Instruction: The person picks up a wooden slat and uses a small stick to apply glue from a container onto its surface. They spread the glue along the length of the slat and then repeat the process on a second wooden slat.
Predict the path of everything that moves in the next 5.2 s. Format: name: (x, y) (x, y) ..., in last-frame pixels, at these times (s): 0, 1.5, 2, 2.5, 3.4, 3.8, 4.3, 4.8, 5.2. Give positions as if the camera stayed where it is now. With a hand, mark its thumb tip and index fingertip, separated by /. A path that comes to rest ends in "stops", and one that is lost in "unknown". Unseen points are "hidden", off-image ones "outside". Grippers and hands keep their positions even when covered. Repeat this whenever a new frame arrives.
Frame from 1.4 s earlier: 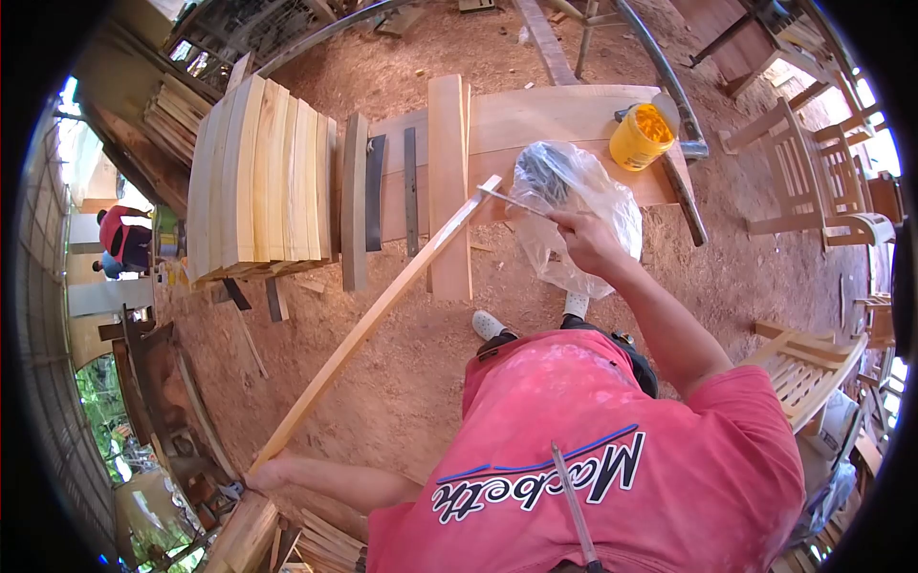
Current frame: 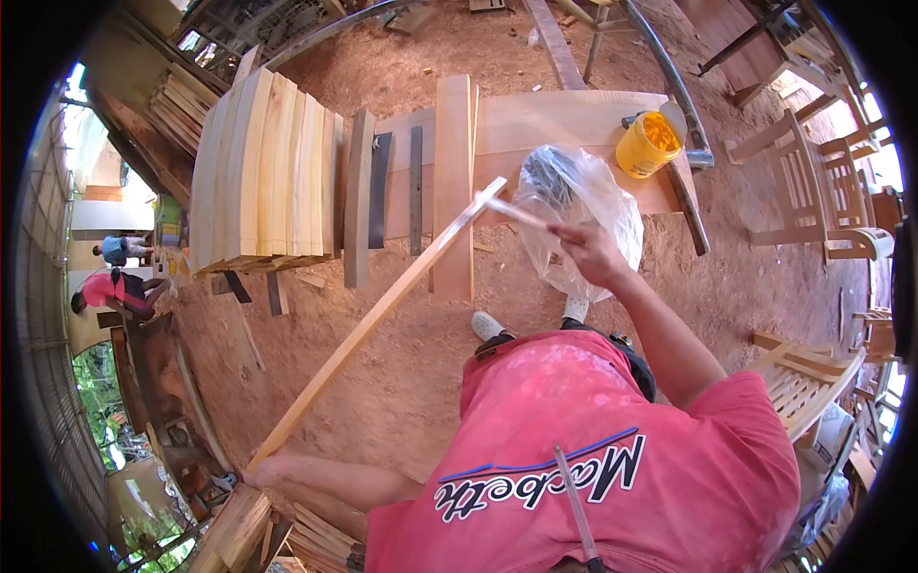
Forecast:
long wooden slat: (376, 315) (374, 321) (372, 325) (373, 325) (369, 325) (375, 322) (395, 293) stops
small flat glue stick: (526, 218) (489, 248) (519, 215) (486, 262) (513, 201) (470, 282) (697, 130) (669, 130) (663, 135)
left hand: (237, 470)/(245, 463) (241, 475)/(250, 466) (240, 486)/(247, 473) (239, 490)/(248, 480) (232, 495)/(242, 484) (237, 493)/(247, 482) (257, 467)/(264, 450) (267, 455)/(274, 436) (264, 455)/(270, 436)
right hand: (564, 241)/(554, 226) (543, 268)/(527, 253) (555, 228)/(543, 217) (538, 287)/(522, 269) (557, 230)/(541, 213) (536, 297)/(518, 280) (731, 139)/(725, 128) (688, 126)/(691, 119) (664, 132)/(667, 125)

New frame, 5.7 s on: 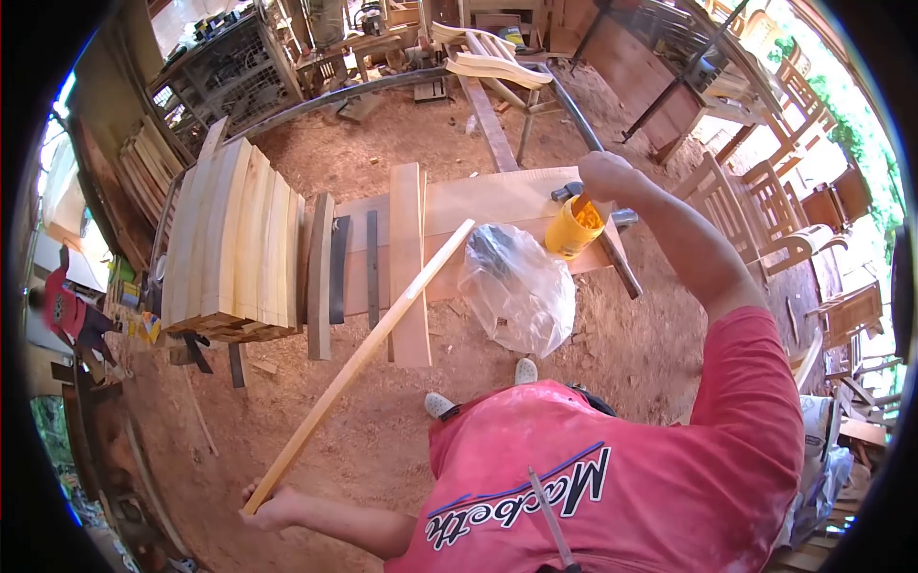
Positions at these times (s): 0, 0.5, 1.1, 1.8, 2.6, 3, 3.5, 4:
small flat glue stick: (581, 203) (573, 191) (611, 189) (623, 234) (446, 280) (456, 291) (439, 280) (484, 256)
left hand: (237, 515)/(242, 499) (252, 514)/(258, 505) (257, 513)/(265, 504) (250, 532)/(264, 532) (212, 504)/(234, 514) stops
right hand: (592, 196)/(594, 190) (584, 189)/(588, 184) (625, 189)/(640, 163) (654, 268)/(642, 261) (476, 316)/(469, 291) (502, 327)/(488, 304) (472, 307)/(463, 293) (520, 284)/(511, 269)

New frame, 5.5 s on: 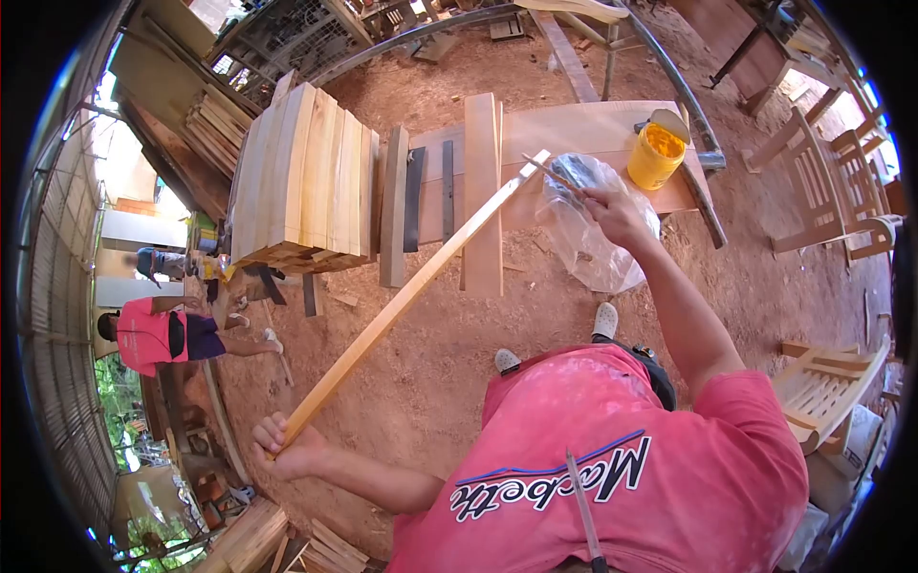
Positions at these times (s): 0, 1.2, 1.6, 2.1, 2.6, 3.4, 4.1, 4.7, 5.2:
small flat glue stick: (556, 176) (521, 215) (511, 216) (519, 219) (507, 228) (510, 238) (519, 223) (476, 252) (541, 194)
left hand: (251, 440)/(273, 451) (255, 448)/(277, 458) (273, 440)/(292, 446) (285, 440)/(306, 449) (282, 440)/(304, 447) (283, 436)/(306, 444) (277, 433)/(301, 440) (279, 432)/(302, 439) (295, 414)/(319, 393)
right hand: (589, 203)/(583, 194) (562, 242)/(556, 228) (546, 252)/(535, 238) (567, 249)/(559, 233) (552, 263)/(542, 247) (559, 266)/(553, 252) (561, 259)/(552, 240) (548, 264)/(526, 252) (579, 229)/(572, 214)

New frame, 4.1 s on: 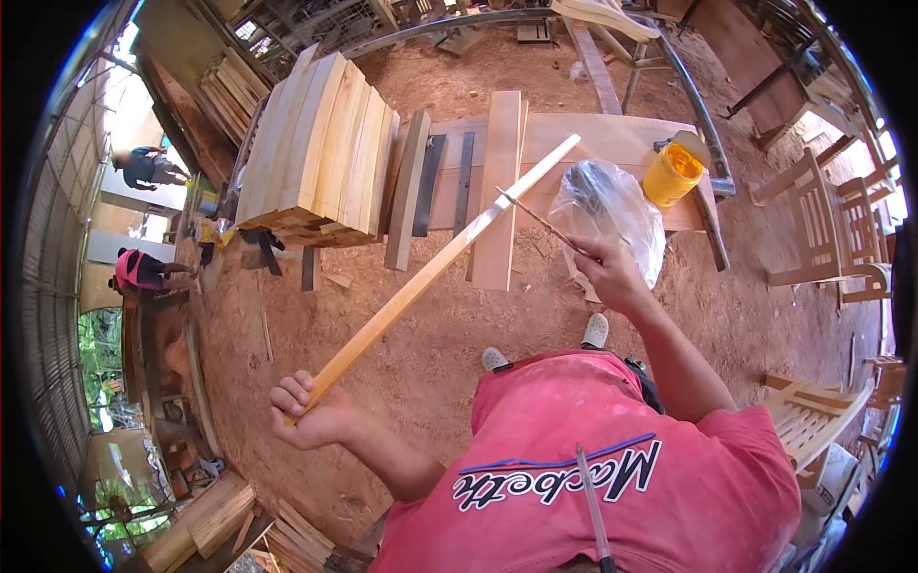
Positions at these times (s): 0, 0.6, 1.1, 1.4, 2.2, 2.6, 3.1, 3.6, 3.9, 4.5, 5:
long wooden slat: (430, 269) (433, 268) (419, 276) (452, 275) (496, 263) (487, 283) (497, 255) (508, 245) stops
small flat glue stick: (539, 219) (501, 240) (562, 194) (574, 186) (561, 212) (567, 199) (549, 229) (535, 254) (553, 215) (555, 194) (551, 246)
left hand: (268, 406)/(293, 416) (270, 405)/(295, 414) (288, 387)/(316, 368) (361, 378)/(374, 372) (421, 383)/(440, 391) (429, 383)/(446, 395) (409, 366)/(426, 392) (436, 345)/(450, 370) (441, 340)/(454, 366) (450, 337)/(463, 357) (454, 335)/(466, 358)
right hand: (577, 259)/(570, 240) (570, 261)/(550, 246) (596, 233)/(590, 219) (600, 233)/(591, 218) (595, 243)/(588, 230) (596, 239)/(589, 222) (589, 248)/(581, 235) (577, 275)/(570, 258) (593, 250)/(587, 237) (597, 218)/(591, 207) (590, 280)/(578, 267)

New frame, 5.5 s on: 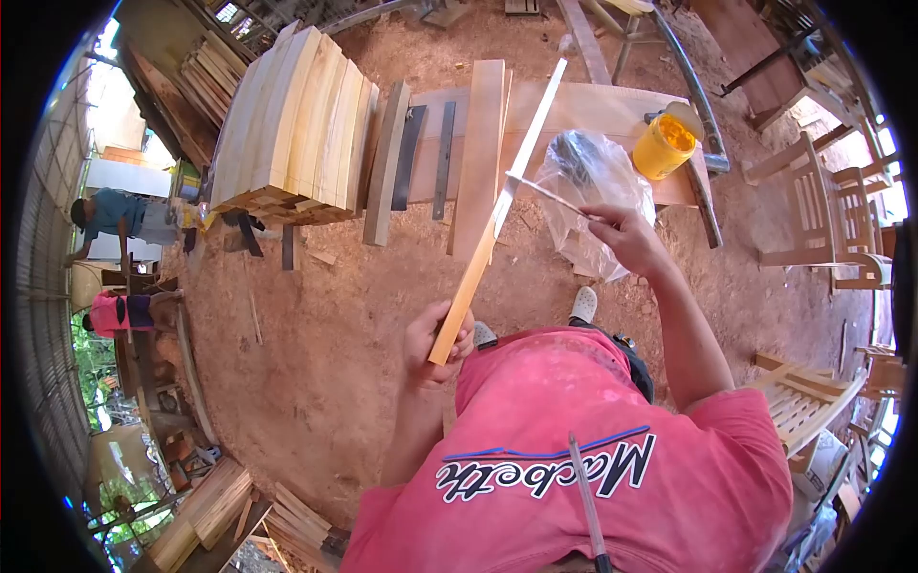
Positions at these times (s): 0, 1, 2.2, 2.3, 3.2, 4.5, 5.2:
long wooden slat: (502, 208) (501, 200) (506, 200) (505, 196) (514, 186) stops
small flat glue stick: (549, 195) (528, 252) (546, 180) (542, 195) (517, 297) (522, 286) (524, 252)
left hand: (444, 299)/(456, 322) (451, 281)/(466, 301) (460, 277)/(480, 284) (458, 275)/(478, 281) (465, 264)/(483, 276) stops
right hand: (590, 230)/(582, 216) (578, 264)/(566, 252) (586, 217)/(580, 202) (586, 227)/(579, 215) (580, 313)/(566, 294) (577, 323)/(565, 304) (579, 298)/(571, 277)

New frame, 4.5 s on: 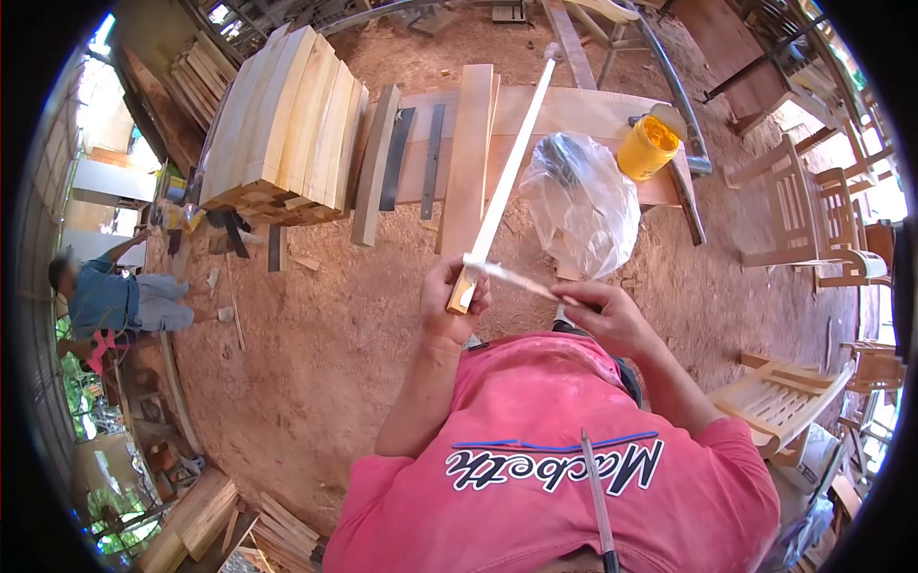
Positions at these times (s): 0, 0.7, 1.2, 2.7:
long wooden slat: (503, 186) (504, 184) (504, 182) (521, 180)
small flat glue stick: (514, 279) (516, 246) (491, 334) (655, 115)
left hand: (459, 257)/(474, 268) (461, 254)/(474, 267) (461, 252)/(474, 267) (479, 256)/(506, 264)
right hand: (568, 314)/(557, 296) (571, 290)/(561, 270) (562, 341)/(545, 321) (666, 114)/(674, 102)

